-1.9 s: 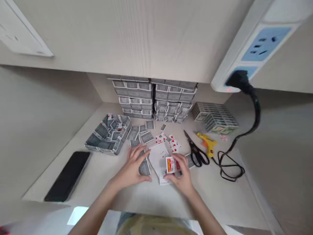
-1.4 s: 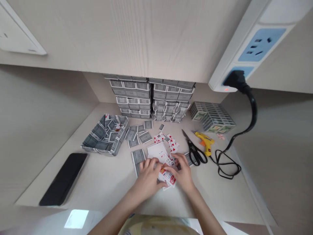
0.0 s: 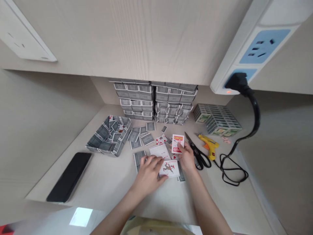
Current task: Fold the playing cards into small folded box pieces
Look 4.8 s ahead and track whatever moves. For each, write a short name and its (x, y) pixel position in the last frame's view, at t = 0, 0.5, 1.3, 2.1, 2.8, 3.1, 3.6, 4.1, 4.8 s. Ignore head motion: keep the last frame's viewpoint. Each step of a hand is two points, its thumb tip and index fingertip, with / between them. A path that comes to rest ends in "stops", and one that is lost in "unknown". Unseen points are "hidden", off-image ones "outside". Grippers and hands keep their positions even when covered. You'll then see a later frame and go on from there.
card with red and orange print: (178, 144) (176, 144) (175, 149) (164, 152) (163, 152) (165, 151) (163, 152) (162, 151) (165, 146)
joker card: (169, 168) (159, 157) stops
folded gray card piece: (134, 134) (134, 134) (138, 136) (153, 136) (155, 138) (154, 137) (158, 141) (156, 140) (162, 140)
left hand: (167, 177)/(167, 162) (158, 161)/(158, 158) (145, 142)/(145, 135) (154, 137)/(153, 131) (155, 138)/(154, 132) (153, 138)/(152, 131) (160, 143)/(157, 135) (158, 141)/(154, 134) (158, 142)/(157, 134)
right hand: (178, 144)/(178, 142) (176, 144)/(176, 143) (174, 148)/(177, 150) (165, 150)/(166, 146) (165, 150)/(164, 146) (166, 149)/(166, 146) (165, 150)/(162, 146) (162, 153)/(161, 153) (166, 150)/(164, 148)

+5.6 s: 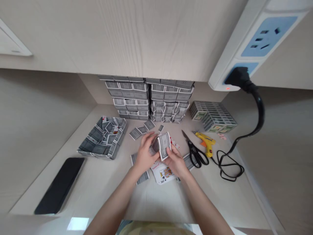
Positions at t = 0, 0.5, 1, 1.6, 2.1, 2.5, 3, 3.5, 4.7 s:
card with red and orange print: (165, 146) (161, 148) (157, 139) (151, 137) (150, 136) (153, 138) (156, 146) (159, 150) (151, 138)
joker card: (155, 161) (155, 161) (155, 161) (155, 161) (155, 161) (155, 161) (155, 161) (155, 161) (162, 150)
folded gray card piece: (155, 146) (153, 148) (160, 147) (169, 145) (168, 145) (168, 145) (172, 147) (169, 150) hidden
left hand: (159, 150)/(158, 137) (158, 151)/(159, 144) (151, 140)/(150, 140) (148, 139)/(141, 136) (147, 139)/(140, 130) (150, 141)/(144, 131) (156, 145)/(154, 138) (157, 145)/(157, 145) (144, 135)/(144, 135)
right hand: (168, 148)/(164, 145) (166, 149)/(162, 146) (164, 151)/(166, 146) (170, 147)/(174, 139) (171, 146)/(172, 143) (171, 146)/(172, 144) (171, 145)/(172, 143) (166, 149)/(166, 145) (165, 151)/(167, 149)

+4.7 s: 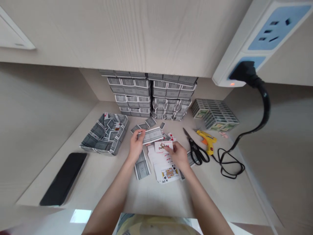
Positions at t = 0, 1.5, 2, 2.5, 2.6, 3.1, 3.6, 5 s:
card with red and orange print: (153, 135) (142, 133) (152, 135) (151, 138) (151, 139) (151, 140) (149, 139) (148, 139)
joker card: (164, 146) (171, 137) (173, 137) (172, 138) (172, 139) (172, 141) (170, 141) (169, 142)
left hand: (145, 132)/(146, 132) (141, 139)/(140, 134) (146, 133)/(145, 133) (149, 134)/(147, 133) (149, 135)/(147, 134) (150, 137)/(147, 134) (149, 138)/(144, 134) (147, 137)/(142, 134)
right hand: (166, 147)/(168, 146) (180, 142)/(177, 137) (179, 142)/(181, 135) (177, 142)/(180, 135) (176, 142)/(179, 135) (177, 142)/(178, 137) (175, 143)/(176, 137) (177, 145)/(175, 140)

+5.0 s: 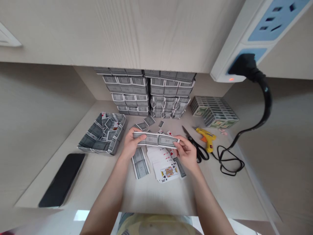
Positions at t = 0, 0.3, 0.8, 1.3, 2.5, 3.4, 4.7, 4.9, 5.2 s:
card with red and orange print: (147, 138) (147, 138) (149, 141) (151, 142) (159, 126) (141, 132) stops
joker card: (168, 141) (168, 141) (167, 142) (165, 143) (169, 135) (155, 132) stops
folded gray card piece: (134, 127) (134, 127) (134, 127) (134, 127) (140, 130) (167, 141) stops
left hand: (145, 136)/(140, 133) (146, 136)/(141, 133) (150, 137)/(145, 135) (152, 138)/(147, 136) (144, 135)/(141, 126) (147, 133)/(144, 129) stops

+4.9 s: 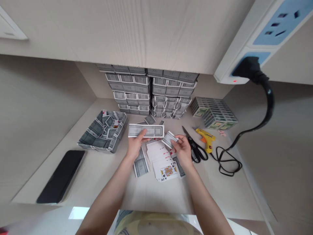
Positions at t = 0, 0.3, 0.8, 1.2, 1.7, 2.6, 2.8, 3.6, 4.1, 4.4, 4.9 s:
card with red and orange print: (141, 131) (141, 131) (142, 131) (144, 133) (144, 133) (146, 135) (148, 136) (154, 133) (161, 133) (160, 134) (154, 138)
joker card: (155, 131) (154, 131) (157, 133) (158, 136) (157, 137) (159, 140) (161, 142) (160, 147) (161, 148) (160, 149) (157, 152)
folded gray card piece: (169, 140) (169, 140) (169, 140) (170, 142) (170, 142) (169, 145) (169, 145) (163, 154) (161, 155) (160, 156) (158, 159)
left hand: (146, 131)/(143, 127) (146, 131)/(143, 127) (148, 132)/(146, 129) (150, 134)/(148, 135) (150, 135)/(148, 141) (152, 136)/(151, 143) (154, 137)/(153, 146) (157, 140)/(154, 146) (160, 150)/(158, 150) (157, 142)/(156, 146) (151, 135)/(149, 142)
right hand: (172, 141)/(176, 139) (173, 141)/(176, 139) (172, 141)/(175, 139) (173, 141)/(173, 137) (174, 142)/(173, 136) (173, 143)/(172, 136) (171, 143)/(170, 137) (166, 145)/(165, 146) (166, 148)/(167, 149) (165, 148)/(166, 149) (164, 148)/(164, 149)

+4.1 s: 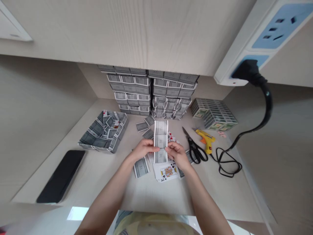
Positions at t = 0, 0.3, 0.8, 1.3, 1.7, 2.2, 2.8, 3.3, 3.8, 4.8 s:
card with red and orange print: (161, 134) (160, 135) (154, 138) (137, 134) (139, 137) (129, 146) (126, 161) stops
joker card: (161, 148) (161, 149) (157, 153) (132, 148) (136, 151) (130, 162) hidden hidden hidden hidden
folded gray card piece: (161, 156) (161, 157) (158, 160) (129, 155) (134, 157) (130, 167) hidden hidden hidden hidden
king of spades card: (168, 172) (168, 172) (168, 172) (168, 172) (168, 173) (168, 162) (168, 153) (169, 145) (168, 142) (166, 142)
short gray folded card strip: (141, 166) (141, 166) (141, 166) (141, 166) (141, 166) (141, 166) (141, 164) (141, 167) (147, 149) (144, 141)
left hand: (160, 150)/(159, 150) (158, 142)/(156, 147) (151, 136)/(149, 143) (139, 128)/(142, 134) (139, 132)/(137, 132) (126, 143)/(123, 137) (144, 169)/(141, 149) (146, 163)/(141, 149) (144, 140)/(140, 138) (141, 137)/(141, 136)
right hand: (166, 148)/(167, 149) (165, 149)/(167, 150) (164, 149)/(164, 150) (165, 147)/(165, 147) (169, 175)/(167, 154) (168, 165)/(170, 156) (167, 151)/(171, 151) (171, 144)/(172, 146) (169, 145)/(170, 144) (166, 149)/(168, 137)

